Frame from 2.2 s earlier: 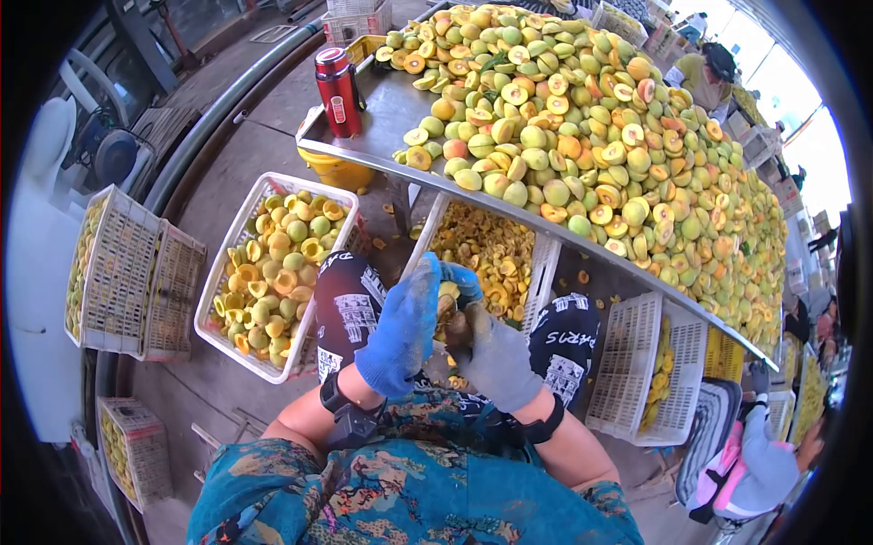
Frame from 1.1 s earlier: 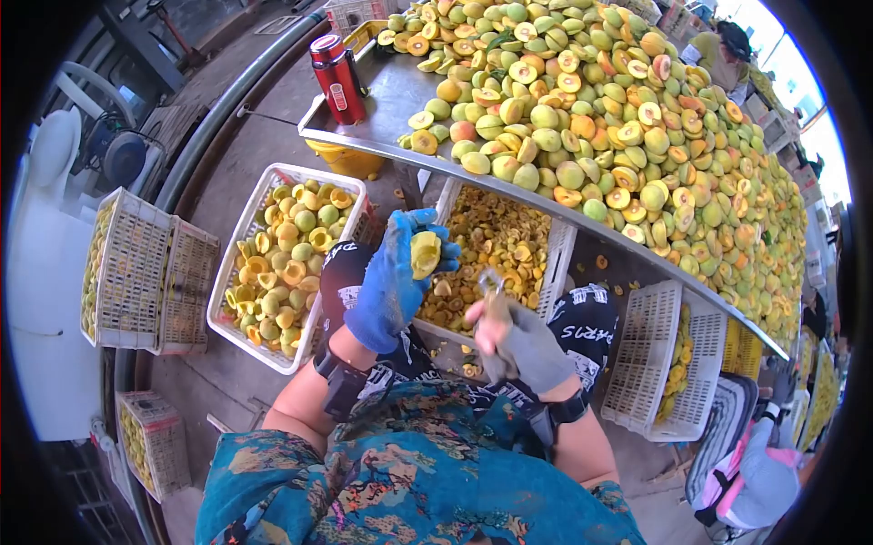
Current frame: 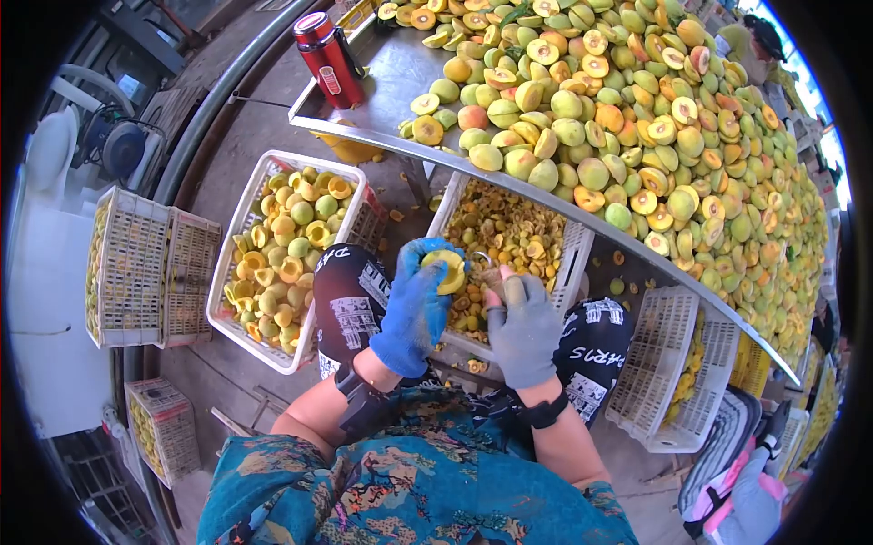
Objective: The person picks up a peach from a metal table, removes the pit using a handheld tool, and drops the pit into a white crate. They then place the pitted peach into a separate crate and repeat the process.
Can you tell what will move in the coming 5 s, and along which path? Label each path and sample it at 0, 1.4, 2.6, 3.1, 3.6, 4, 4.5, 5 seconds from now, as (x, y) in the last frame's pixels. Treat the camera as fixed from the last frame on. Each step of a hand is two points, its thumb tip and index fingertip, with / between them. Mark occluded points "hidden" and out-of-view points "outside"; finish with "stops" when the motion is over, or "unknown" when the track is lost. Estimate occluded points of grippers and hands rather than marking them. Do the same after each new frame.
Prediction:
metal pitting tool with wrapped handle: (490, 277) (487, 290) (473, 357) (515, 302) (501, 300) (518, 282) (511, 284) (526, 279)
yellow-orange peach half: (427, 129) (475, 259) (474, 333) (462, 296) (472, 312) (437, 303) hidden hidden
yellow-green peach half: (486, 157) (486, 157) (486, 157) (486, 157) (486, 157) (486, 157) (486, 157) (480, 176)
left hand: (442, 266)/(443, 246) (440, 222)/(483, 221) (490, 292)/(501, 327) (462, 291)/(467, 260) (467, 283)/(465, 275) (419, 280)/(417, 269) (474, 182)/(470, 142) (477, 156)/(484, 151)
right hand: (496, 295)/(509, 273) (471, 316)/(497, 288) (459, 379)/(468, 358) (503, 329)/(517, 294) (499, 327)/(514, 286) (514, 300)/(528, 276) (505, 299)/(520, 274) (510, 296)/(531, 275)

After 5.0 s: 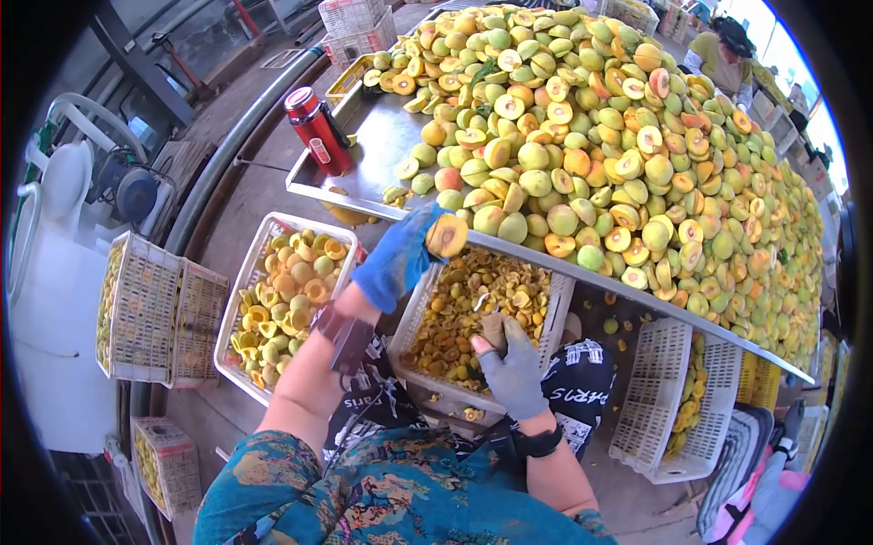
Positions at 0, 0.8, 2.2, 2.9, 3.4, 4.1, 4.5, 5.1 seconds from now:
metal pitting tool with wrapped handle: (491, 326) (439, 378) (437, 385) (469, 358) (485, 338) (497, 337) (500, 331) (445, 367)
yellow-green peach half: (446, 236) (424, 352) (410, 323) (430, 353) (403, 384) hidden hidden hidden
green peach half: (449, 200) (449, 200) (449, 200) (449, 200) (449, 200) (441, 199) (434, 197) (427, 350)
left hand: (439, 218)/(448, 212) (392, 350)/(424, 328) (395, 294)/(424, 303) (421, 324)/(427, 329) (395, 353)/(388, 344) (460, 196)/(454, 178) (433, 196)/(434, 179) (399, 327)/(442, 315)
right hand: (476, 342)/(496, 322) (421, 398)/(443, 374) (434, 400)/(426, 406) (463, 368)/(476, 361) (480, 345)/(498, 343) (492, 334)/(488, 344) (487, 343)/(496, 328) (428, 386)/(449, 363)

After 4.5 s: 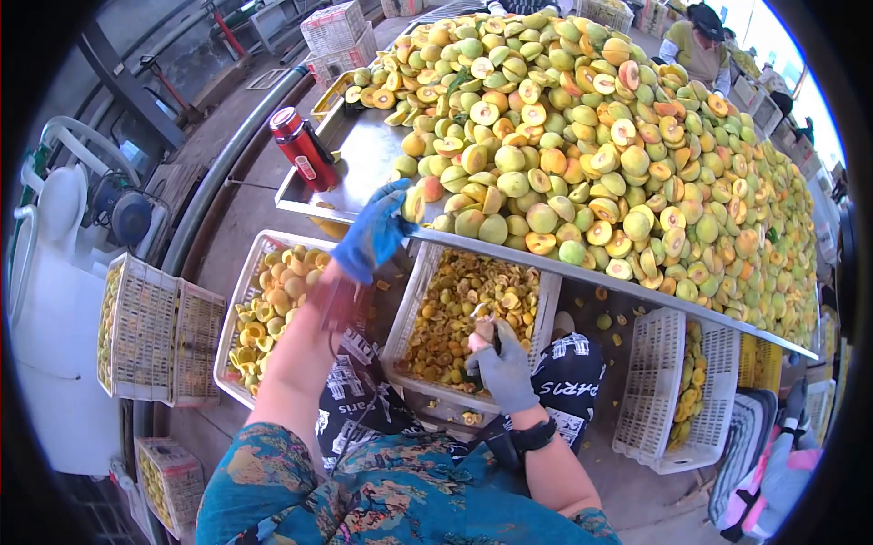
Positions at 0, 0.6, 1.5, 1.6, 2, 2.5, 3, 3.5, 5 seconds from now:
metal pitting tool with wrapped handle: (484, 328) (427, 362) (432, 385) (431, 384) (434, 383) (468, 336) (452, 343) (478, 336) (420, 376)
green peach half: (412, 204) (383, 357) (412, 365) (412, 366) (426, 367) (410, 340) (411, 356) hidden hidden
red-blushed orange peach half: (428, 188) (428, 188) (428, 188) (428, 188) (428, 188) (428, 188) (428, 188) (428, 188) (394, 353)
left hand: (411, 203)/(411, 187) (377, 322)/(419, 310) (421, 325)/(446, 348) (422, 330)/(447, 355) (445, 335)/(456, 360) (410, 320)/(418, 310) (414, 322)/(419, 322) (304, 288)/(284, 280) (358, 338)/(403, 321)
right hand: (472, 340)/(480, 327) (411, 380)/(431, 358) (416, 397)/(429, 393) (415, 402)/(423, 414) (426, 395)/(426, 416) (468, 346)/(463, 360) (443, 360)/(466, 348) (468, 342)/(489, 343) (401, 391)/(425, 366)

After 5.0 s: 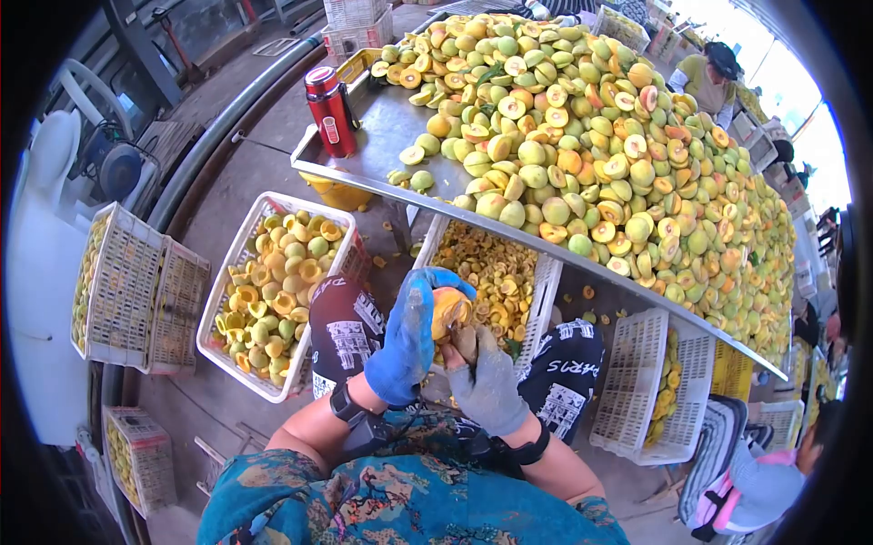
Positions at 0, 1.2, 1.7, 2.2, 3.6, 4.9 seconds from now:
metal pitting tool with wrapped handle: (462, 338) (466, 353) (505, 308) (495, 303) (488, 310) (450, 335)
red-blushed orange peach half: (449, 311) (464, 306) (469, 320) (452, 312) (285, 302) (285, 302)
small green peach half: (421, 180) (421, 180) (421, 180) (421, 180) (446, 165) (432, 309)
left hand: (423, 290)/(454, 281) (447, 263)/(484, 284) (473, 283)/(490, 279) (453, 273)/(468, 273) (454, 177)/(450, 165) (389, 261)/(442, 286)
right hand: (443, 352)/(466, 329) (474, 365)/(464, 381) (491, 316)/(490, 311) (492, 314)/(499, 301) (477, 317)/(488, 304) (434, 347)/(457, 331)

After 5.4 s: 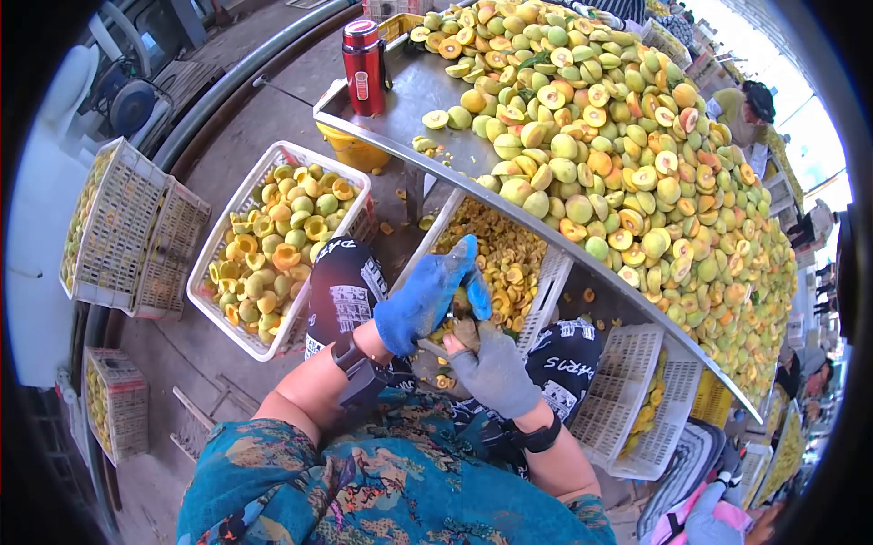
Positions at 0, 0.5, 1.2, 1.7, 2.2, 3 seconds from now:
metal pitting tool with wrapped handle: (464, 330) (473, 328) (502, 292) (504, 300) (496, 324) (496, 308)
small green peach half: (463, 293) (472, 296) (482, 280) (466, 293) (458, 317) hidden
left hand: (462, 234)/(477, 298) (466, 245)/(487, 272) (477, 262)/(476, 261) (458, 270)/(482, 266) (468, 331)/(484, 316) (492, 195)/(507, 174)
right hand: (449, 341)/(465, 333) (465, 346)/(455, 354) (497, 306)/(511, 288) (483, 311)/(486, 302) (469, 338)/(476, 326) (483, 317)/(487, 310)

